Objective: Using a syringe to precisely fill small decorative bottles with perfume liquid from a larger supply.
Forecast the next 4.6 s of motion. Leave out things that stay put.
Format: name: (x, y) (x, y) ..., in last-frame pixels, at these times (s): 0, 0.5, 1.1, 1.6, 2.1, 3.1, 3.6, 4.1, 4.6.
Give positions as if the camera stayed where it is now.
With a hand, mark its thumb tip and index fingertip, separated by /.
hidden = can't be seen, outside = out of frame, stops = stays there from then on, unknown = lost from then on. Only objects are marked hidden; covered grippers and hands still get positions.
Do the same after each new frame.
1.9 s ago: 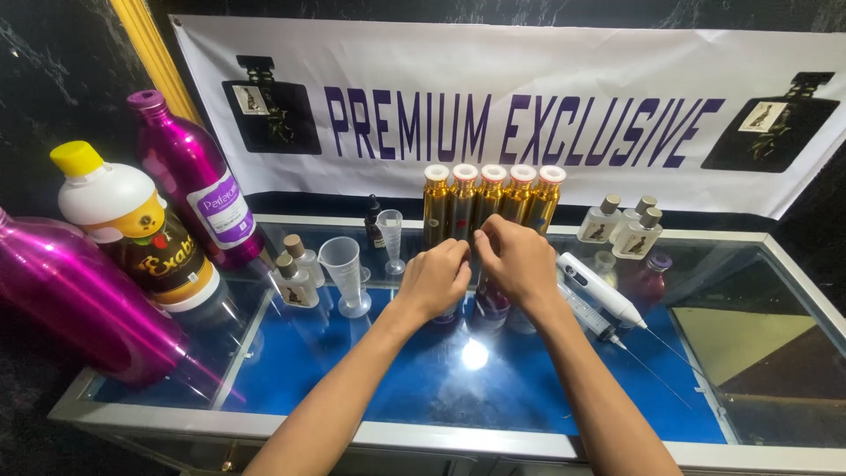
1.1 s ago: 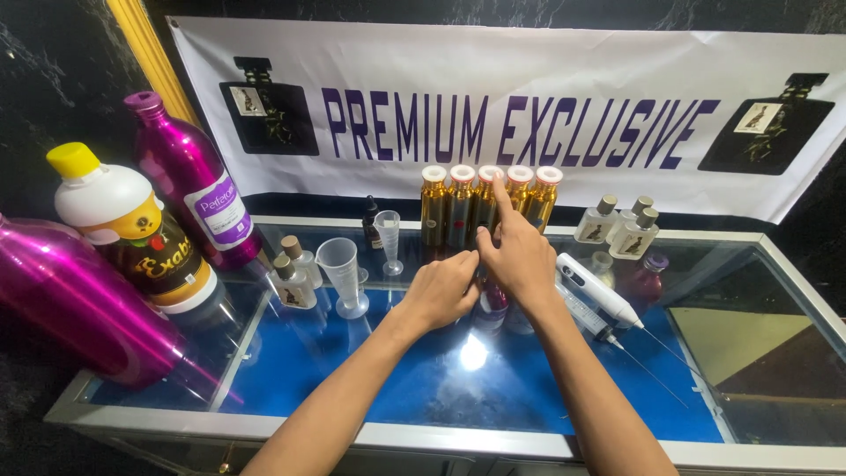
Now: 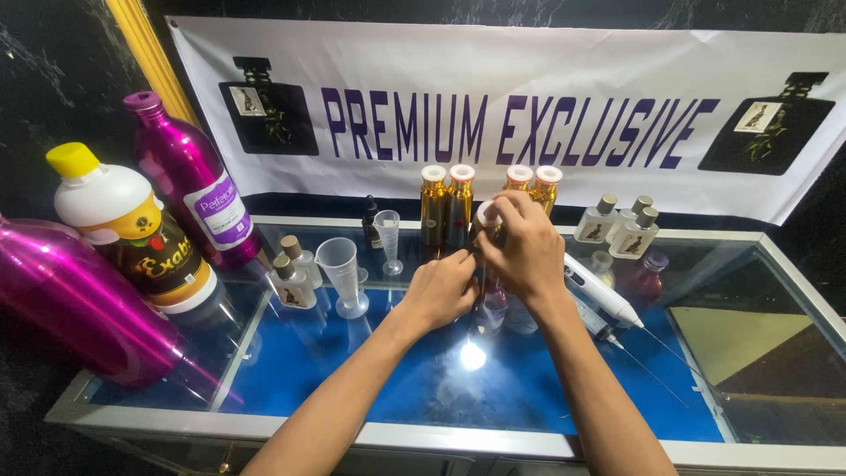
white cap with red rim: (488, 212) (486, 222) (504, 215) (500, 214) (496, 216) hidden hidden (529, 252) (529, 252)
clear syringe with long needle: (590, 317) (590, 317) (590, 317) (590, 317) (590, 317) hidden hidden hidden (555, 295)
left hand: (472, 282)/(470, 277) (473, 279)/(460, 268) (487, 274)/(471, 247) (487, 269)/(474, 242) stops
right hand: (482, 233)/(491, 222) (478, 234)/(489, 233) (483, 216)/(499, 220) (491, 207)/(503, 209) (502, 212)/(491, 197) (524, 251)/(538, 251) (523, 255)/(537, 263) (543, 266)/(554, 265) (513, 271)/(533, 274)

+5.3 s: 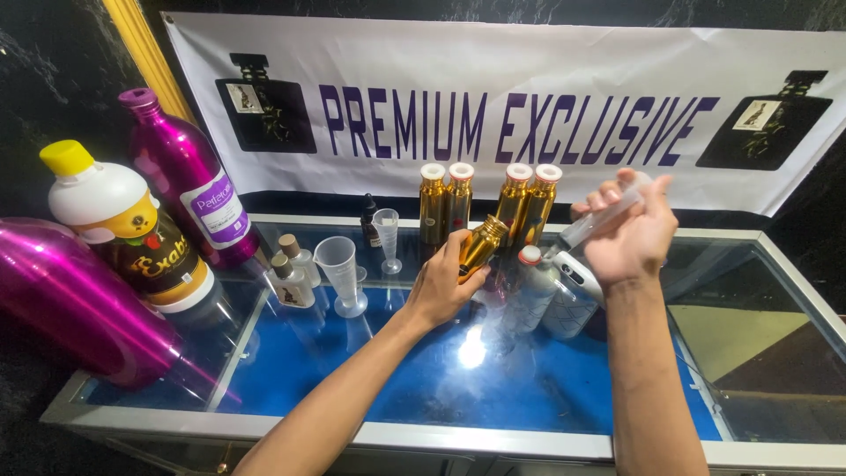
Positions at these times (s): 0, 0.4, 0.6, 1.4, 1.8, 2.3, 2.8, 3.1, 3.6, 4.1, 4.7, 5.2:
gold metallic bottle: (480, 246) (485, 251) (488, 252) (512, 278) stops
clear syringe with long needle: (601, 214) (642, 213) (646, 214) (598, 219) (594, 221) (596, 221) (596, 222) (596, 222) (598, 222) (602, 223) (606, 224) (609, 223)
left hand: (489, 272)/(475, 239) (491, 274)/(480, 245) (490, 278)/(482, 247) (512, 303)/(512, 262) stops
right hand: (668, 182)/(625, 177) (719, 212)/(687, 195) (725, 215)/(696, 199) (665, 188)/(616, 185) (664, 184)/(607, 179) (671, 187)/(607, 166) (673, 189)/(605, 173) (675, 190)/(606, 193) (679, 191)/(610, 198) (686, 193)/(613, 201) (695, 197)/(619, 203) (702, 188)/(623, 205)

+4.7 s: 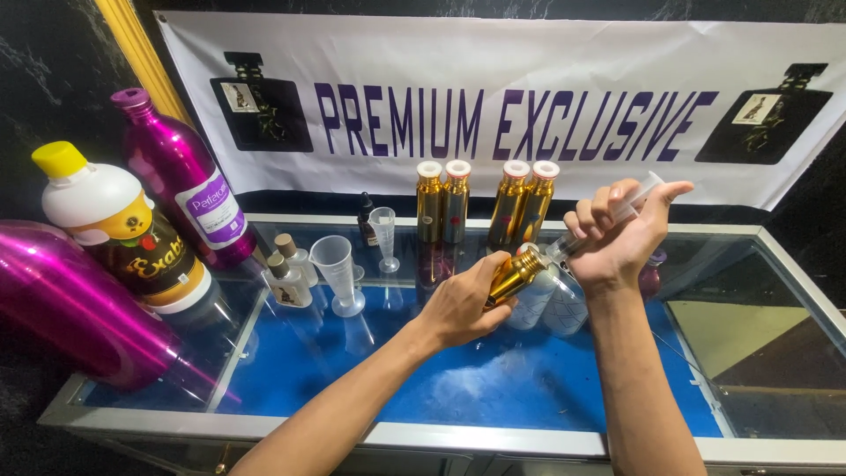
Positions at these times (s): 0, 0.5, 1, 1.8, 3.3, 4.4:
gold metallic bottle: (512, 278) (509, 275) (510, 274) (483, 251) (470, 237) (484, 211)
clear syringe with long needle: (601, 221) (604, 220) (605, 221) (663, 219) (642, 210) (643, 211)
left hand: (509, 305)/(510, 262) (509, 301)/(507, 261) (508, 301)/(507, 261) (485, 275)/(478, 238) (481, 276)/(457, 257) (489, 279)/(489, 250)
right hand: (692, 192)/(615, 200) (698, 184)/(619, 201) (699, 186)/(621, 202) (764, 213)/(699, 191) (708, 207)/(684, 197) (709, 209)/(685, 197)

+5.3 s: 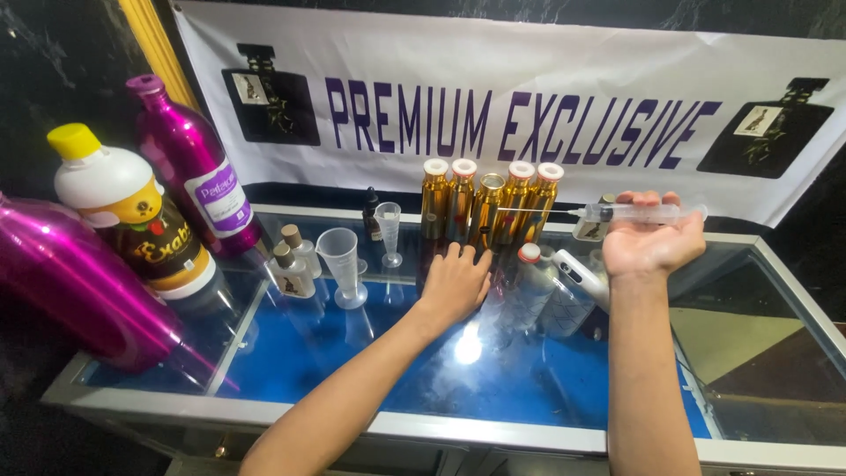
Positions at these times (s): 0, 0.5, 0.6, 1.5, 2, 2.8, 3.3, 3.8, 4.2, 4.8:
clear syringe with long needle: (632, 213) (623, 212) (623, 211) (614, 208) (608, 207) (591, 205) (605, 203) (612, 206) stops
left hand: (488, 276)/(486, 251) (483, 277)/(487, 259) (482, 278)/(487, 261) (481, 278)/(486, 262) (482, 279)/(488, 262) (480, 283)/(483, 261) (481, 282)/(483, 262) (476, 277)/(479, 267) (474, 277)/(478, 268) (476, 276)/(476, 273)
right hand: (694, 213)/(671, 200) (685, 215)/(656, 201) (686, 212)/(656, 198) (672, 207)/(647, 195) (664, 200)/(638, 190) (643, 195)/(616, 186) (660, 195)/(633, 184) (672, 198)/(643, 188) stops

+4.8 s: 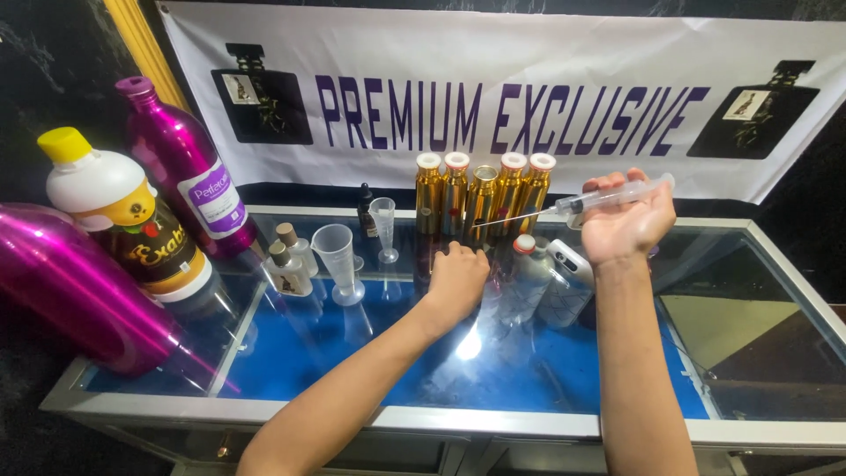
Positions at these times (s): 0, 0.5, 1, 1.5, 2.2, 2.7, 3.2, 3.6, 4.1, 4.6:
left hand: (472, 269)/(471, 266) (471, 272)/(470, 266) (472, 272)/(471, 267) (471, 272)/(469, 268) (471, 271)/(471, 265) (469, 276)/(473, 261) (479, 278)/(485, 238) (480, 277)/(482, 237) (476, 280)/(476, 251) (439, 275)/(398, 250)

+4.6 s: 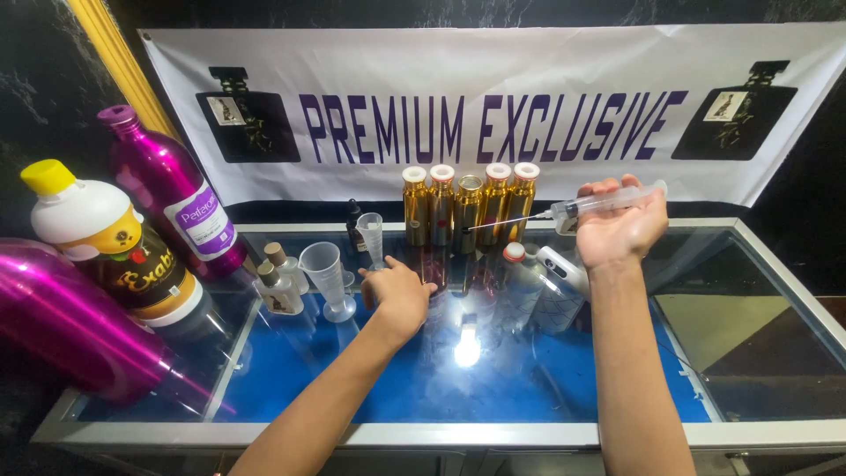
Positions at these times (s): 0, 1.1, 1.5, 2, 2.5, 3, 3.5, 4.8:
clear syringe with long needle: (600, 201) (596, 205) (590, 206) (585, 211) (588, 218) (586, 219) (596, 222) (599, 225)
small clear measuring cup: (373, 241) (427, 250) (452, 254) (447, 255) (451, 261) stops
left hand: (430, 287)/(388, 263) (451, 275)/(412, 267) (474, 262)/(460, 259) (468, 264)/(458, 266) (471, 270)/(466, 269) (475, 278)/(471, 276) (472, 275)/(468, 277) (459, 265)/(464, 279)
right hand: (658, 191)/(629, 183) (655, 196)/(626, 188) (648, 200)/(617, 191) (648, 197)/(614, 188) (676, 193)/(614, 199) (669, 192)/(613, 202) (675, 199)/(621, 205) (672, 201)/(625, 211)

